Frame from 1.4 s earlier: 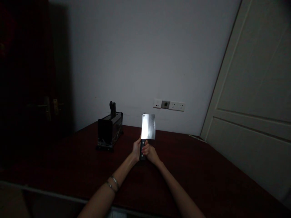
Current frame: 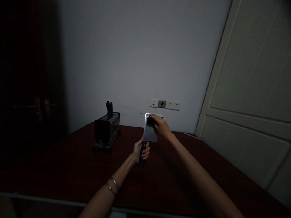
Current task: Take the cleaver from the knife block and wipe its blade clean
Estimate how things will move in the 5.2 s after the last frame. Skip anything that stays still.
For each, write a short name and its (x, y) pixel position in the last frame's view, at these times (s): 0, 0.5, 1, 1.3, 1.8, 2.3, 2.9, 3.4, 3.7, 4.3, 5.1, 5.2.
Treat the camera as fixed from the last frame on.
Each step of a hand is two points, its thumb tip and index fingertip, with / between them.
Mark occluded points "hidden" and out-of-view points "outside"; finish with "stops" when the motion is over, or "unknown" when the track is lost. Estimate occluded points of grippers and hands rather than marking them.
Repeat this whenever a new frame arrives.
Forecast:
black and white wiping cloth: (154, 122) (153, 134) (150, 133) (162, 120) (153, 129) (157, 123) (157, 124) (157, 120) (153, 132) (154, 135) (161, 118) (161, 121)
right hand: (155, 123)/(149, 116) (150, 142)/(144, 134) (147, 138)/(141, 131) (164, 114)/(161, 115) (148, 135)/(143, 128) (151, 128)/(148, 121) (151, 128)/(148, 121) (151, 121)/(148, 115) (149, 137)/(145, 128) (149, 143)/(143, 134) (154, 122)/(151, 115) (154, 126)/(150, 118)

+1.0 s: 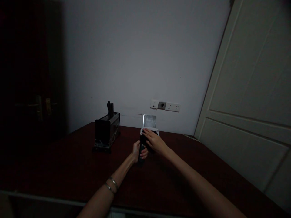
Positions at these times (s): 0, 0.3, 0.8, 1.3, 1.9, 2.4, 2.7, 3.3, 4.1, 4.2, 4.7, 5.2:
steel cleaver with black handle: (148, 134) (148, 137) (147, 135) (150, 138) (151, 138) (151, 138) (149, 134) (151, 135) (153, 139) stops
black and white wiping cloth: (151, 134) (162, 122) (153, 130) (157, 125) (157, 125) (157, 122) (153, 133) (154, 136) (161, 120) (161, 122) (161, 120) (158, 122)
left hand: (142, 138)/(144, 148) (143, 138)/(145, 148) (142, 137)/(145, 147) (145, 139)/(147, 149) (146, 140)/(148, 148) (146, 140)/(148, 147) (144, 138)/(146, 145) (145, 139)/(146, 148) (148, 141)/(149, 150) stops
right hand: (147, 139)/(142, 132) (164, 116)/(161, 116) (148, 136)/(144, 129) (151, 129)/(148, 122) (151, 129)/(148, 122) (151, 123)/(148, 117) (149, 138)/(146, 129) (149, 144)/(143, 135) (155, 123)/(151, 116) (154, 128)/(151, 119) (154, 125)/(151, 117) (151, 127)/(148, 120)

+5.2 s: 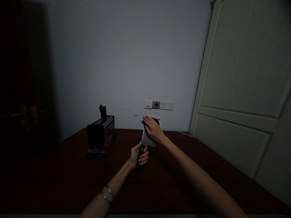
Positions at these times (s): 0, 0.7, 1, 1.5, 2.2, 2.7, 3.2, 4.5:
black and white wiping cloth: (151, 122) (148, 133) (155, 121) (157, 127) (160, 125) (156, 126) (153, 132) (153, 136)
right hand: (145, 128)/(141, 121) (142, 138)/(137, 131) (149, 125)/(145, 119) (153, 132)/(149, 125) (155, 128)/(151, 122) (151, 132)/(146, 125) (149, 138)/(143, 131) (149, 144)/(142, 137)

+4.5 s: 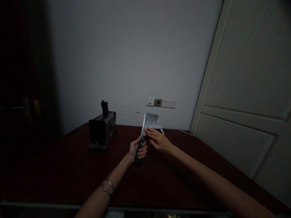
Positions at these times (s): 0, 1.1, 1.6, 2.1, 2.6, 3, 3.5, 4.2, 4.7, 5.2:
black and white wiping cloth: (155, 133) (151, 136) (154, 137) (157, 137) (163, 141) (167, 134) (153, 133) stops
left hand: (141, 137)/(142, 146) (141, 137)/(139, 149) (141, 137)/(142, 145) (140, 136)/(142, 144) (141, 136)/(142, 145) (141, 137)/(142, 145) (143, 138)/(144, 146) (147, 148)/(145, 147) (144, 141)/(145, 147) (144, 139)/(146, 145)
right hand: (150, 140)/(144, 133) (147, 144)/(141, 139) (152, 146)/(145, 139) (157, 145)/(150, 138) (163, 136)/(159, 135) (169, 126)/(166, 130) (148, 138)/(144, 134) (147, 140)/(145, 138) stops

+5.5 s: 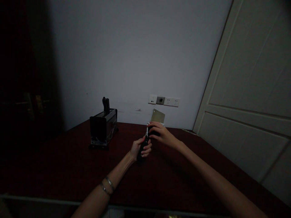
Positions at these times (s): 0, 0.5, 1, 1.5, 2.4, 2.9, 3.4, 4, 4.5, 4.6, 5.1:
steel cleaver with black handle: (153, 130) (153, 131) (152, 131) (144, 130) (147, 134) (150, 135) (151, 135) (159, 132) (156, 133) stops
black and white wiping cloth: (156, 130) (155, 131) (160, 135) (168, 150) (174, 153) (174, 153) (174, 153) (174, 153) (156, 140) (153, 138) (139, 128)
left hand: (146, 137)/(148, 143) (146, 137)/(148, 143) (148, 138)/(150, 144) (148, 136)/(148, 140) (151, 140)/(152, 143) (155, 145)/(155, 146) (153, 144)/(154, 147) (154, 148)/(156, 145) unknown
right hand: (151, 137)/(149, 135) (150, 137)/(149, 136) (158, 132)/(157, 131) (163, 147)/(162, 148) (155, 137)/(146, 143) (154, 138)/(151, 150) (157, 139)/(154, 152) (164, 137)/(164, 148) (162, 138)/(160, 150) (162, 138)/(160, 150) (161, 139)/(162, 151)

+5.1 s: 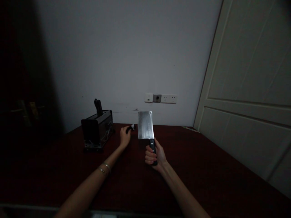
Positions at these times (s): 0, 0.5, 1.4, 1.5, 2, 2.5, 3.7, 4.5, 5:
black and white wiping cloth: (130, 128) (146, 128) (147, 130) (146, 130) (146, 129) (144, 130) (141, 124) (145, 126) (145, 124)
left hand: (131, 129)/(131, 127) (144, 135)/(152, 131) (151, 140)/(151, 138) (150, 140)/(149, 139) (150, 140)/(150, 137) (149, 141)/(148, 138) (145, 132)/(149, 127) (150, 140)/(157, 126) (148, 135)/(155, 127)

